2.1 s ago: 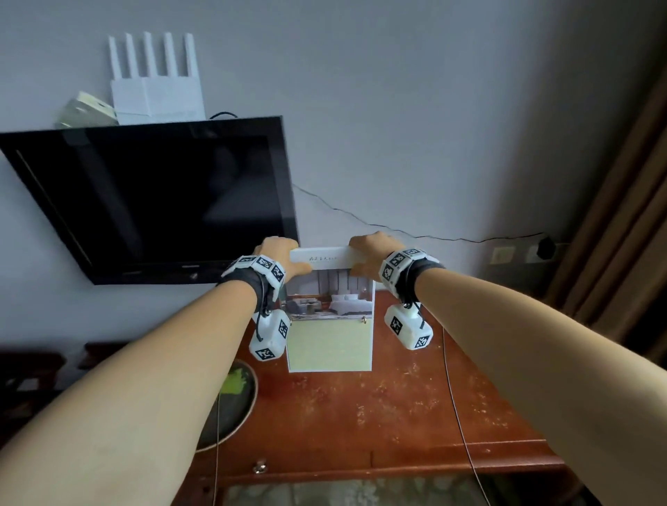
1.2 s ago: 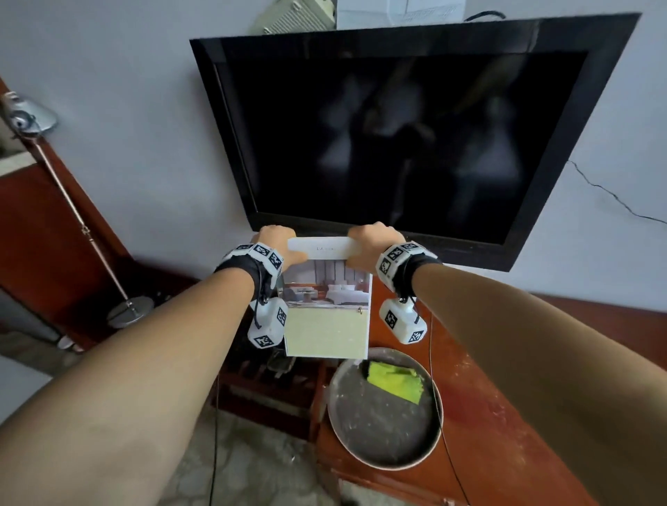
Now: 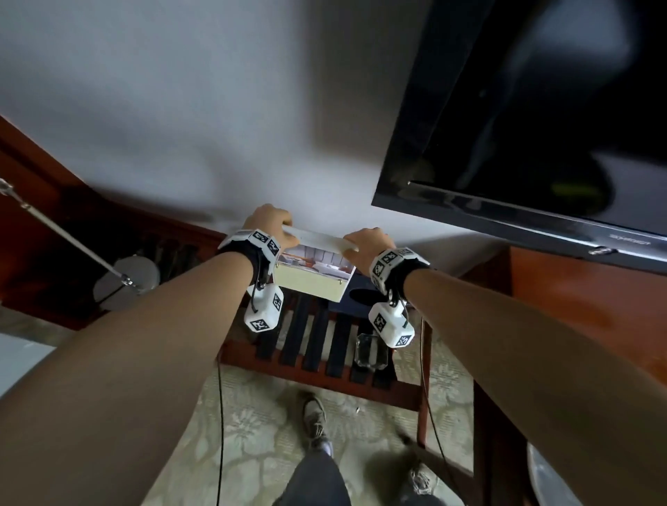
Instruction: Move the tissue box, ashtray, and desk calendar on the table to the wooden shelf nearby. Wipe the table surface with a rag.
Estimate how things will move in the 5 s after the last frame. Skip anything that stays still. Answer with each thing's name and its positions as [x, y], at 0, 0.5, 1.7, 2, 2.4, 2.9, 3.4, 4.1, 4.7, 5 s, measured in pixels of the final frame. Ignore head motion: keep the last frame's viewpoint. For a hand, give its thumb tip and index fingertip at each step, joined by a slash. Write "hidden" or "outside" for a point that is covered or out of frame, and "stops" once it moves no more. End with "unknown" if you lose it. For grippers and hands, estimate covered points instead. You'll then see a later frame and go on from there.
white desk calendar with photo: [314, 266] [295, 265] [305, 275] stops
green rag: [585, 427] [585, 427] [585, 427] [585, 427] [585, 427] [585, 427] [582, 434] outside outside outside
left hand: [294, 239]/[287, 230] [271, 238]/[268, 233] [353, 265]/[352, 233] [472, 337]/[463, 296] [619, 457]/[598, 418] [612, 444]/[600, 411] [582, 434]/[585, 414] outside outside outside
right hand: [351, 245]/[353, 255] [325, 243]/[322, 242] [400, 258]/[392, 240] [516, 346]/[508, 320] outside/[660, 454] outside/[640, 430] [621, 447]/[608, 425] outside outside outside

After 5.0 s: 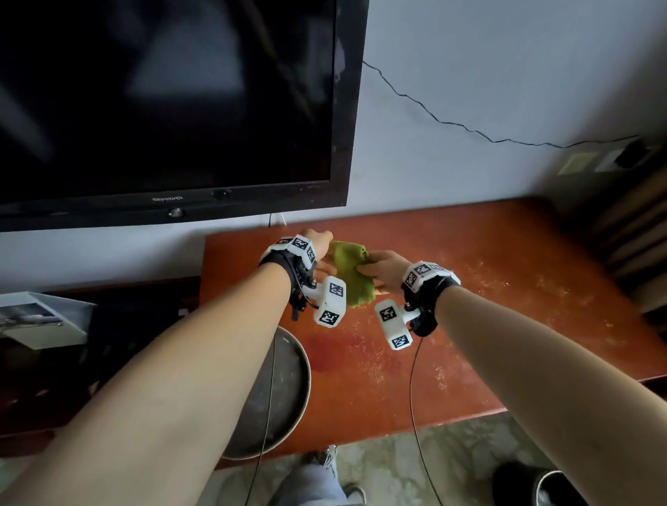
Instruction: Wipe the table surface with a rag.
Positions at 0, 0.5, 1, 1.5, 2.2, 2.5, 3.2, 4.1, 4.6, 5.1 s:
green rag: [351, 272] [352, 265] [351, 265] [334, 254] [328, 249] [303, 273] [315, 266] [322, 308] [362, 246] [340, 308]
left hand: [330, 237]/[334, 253] [297, 250]/[294, 259] [278, 289]/[269, 268] [289, 311]/[266, 271] [286, 313]/[265, 270] [287, 314]/[266, 271] [283, 332]/[260, 282] [289, 322]/[272, 277] [305, 313]/[292, 267] [304, 313]/[292, 266]
right hand: [357, 270]/[352, 264] [347, 257]/[345, 254] [347, 252]/[347, 256] [329, 246]/[328, 244] [327, 242]/[322, 239] [306, 260]/[296, 259] [317, 260]/[308, 256] [320, 298]/[308, 297] [358, 240]/[359, 235] [339, 288]/[331, 289]

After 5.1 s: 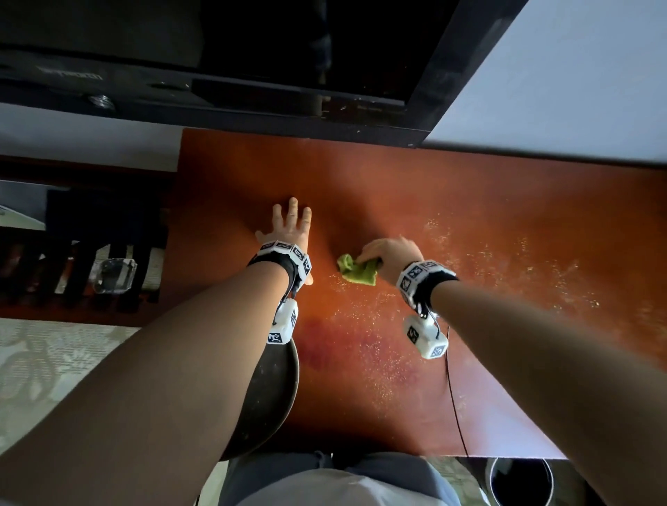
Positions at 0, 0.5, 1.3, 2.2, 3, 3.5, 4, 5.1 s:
green rag: [359, 270] [354, 223] [435, 226] [386, 275] [405, 273] [406, 232] [375, 314] [351, 349]
left hand: [310, 285]/[305, 210] [309, 285]/[305, 211] [353, 271]/[350, 207] [356, 277]/[364, 209] [355, 275]/[364, 208] [334, 291]/[332, 223] [326, 289]/[328, 229] [303, 330]/[299, 257]
right hand: [366, 262]/[354, 259] [366, 223]/[353, 215] [441, 231]/[437, 216] [401, 264]/[381, 262] [418, 272]/[404, 263] [415, 239]/[408, 221] [388, 306]/[365, 303] [363, 339]/[346, 342]

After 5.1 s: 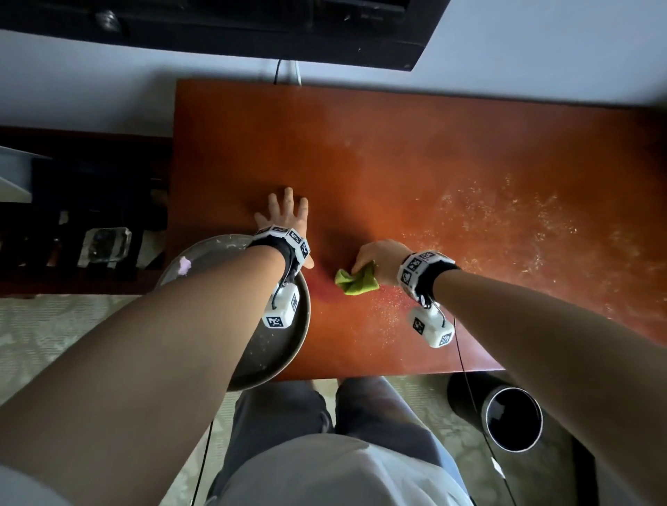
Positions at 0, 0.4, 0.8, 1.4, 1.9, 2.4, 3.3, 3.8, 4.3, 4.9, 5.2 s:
green rag: [357, 280] [424, 200] [410, 179] [395, 199] [381, 265] [434, 212] [479, 142] [482, 160] [450, 219] [424, 196] [419, 259]
left hand: [309, 267]/[302, 199] [356, 240]/[352, 179] [356, 248]/[350, 184] [357, 249]/[349, 183] [357, 247]/[350, 183] [381, 231]/[378, 175] [402, 217]/[406, 153] [399, 225]/[401, 162] [398, 228]/[400, 165] [390, 242]/[389, 175] [387, 240]/[388, 177]
right hand: [367, 269]/[352, 274] [428, 202]/[422, 193] [424, 181]/[408, 171] [409, 197]/[396, 198] [398, 254]/[372, 256] [444, 214]/[430, 207] [490, 146]/[479, 135] [494, 168]/[481, 152] [461, 217]/[444, 207] [438, 196]/[420, 185] [432, 249]/[408, 248]

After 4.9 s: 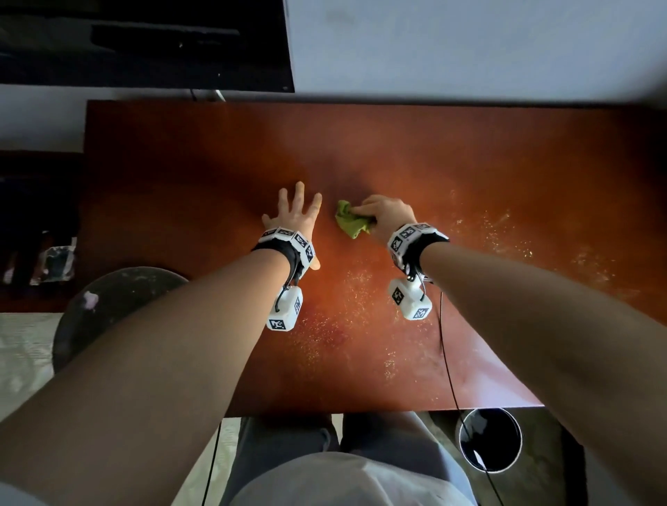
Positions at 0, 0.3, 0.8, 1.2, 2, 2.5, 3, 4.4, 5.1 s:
green rag: [352, 219] [344, 290] [453, 215] [493, 172] [449, 202] [440, 233] [514, 219] [503, 249] [581, 246]
left hand: [315, 270]/[315, 197] [311, 268]/[314, 198] [370, 241]/[372, 185] [391, 241]/[388, 176] [393, 244]/[389, 179] [392, 242]/[389, 179] [433, 239]/[441, 181] [441, 246]/[448, 191] [510, 244]/[509, 195]
right hand: [368, 219]/[348, 207] [359, 278]/[333, 277] [459, 217]/[448, 211] [504, 187]/[495, 168] [464, 207]/[449, 196] [457, 234]/[443, 222] [524, 231]/[517, 213] [525, 259]/[507, 241] [594, 251]/[583, 234]

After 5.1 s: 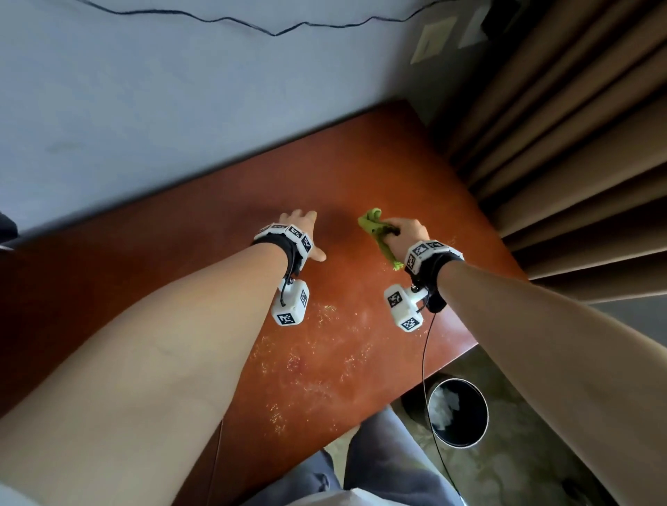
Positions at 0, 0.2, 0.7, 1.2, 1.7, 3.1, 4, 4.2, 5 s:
green rag: [378, 232] [419, 205] [433, 168] [393, 242] [395, 221] [412, 258] [426, 261] [492, 241] [492, 260]
left hand: [323, 258]/[309, 217] [347, 246]/[335, 204] [365, 252]/[347, 200] [367, 251]/[346, 199] [365, 252]/[347, 200] [385, 248]/[372, 202] [399, 254]/[393, 208] [403, 257]/[392, 208] [434, 265]/[434, 222]
right hand: [387, 232]/[376, 222] [426, 204]/[418, 201] [438, 177]/[432, 168] [408, 230]/[388, 231] [416, 216]/[394, 209] [433, 260]/[412, 250] [448, 265]/[427, 253] [501, 251]/[494, 234] [502, 271]/[493, 256]

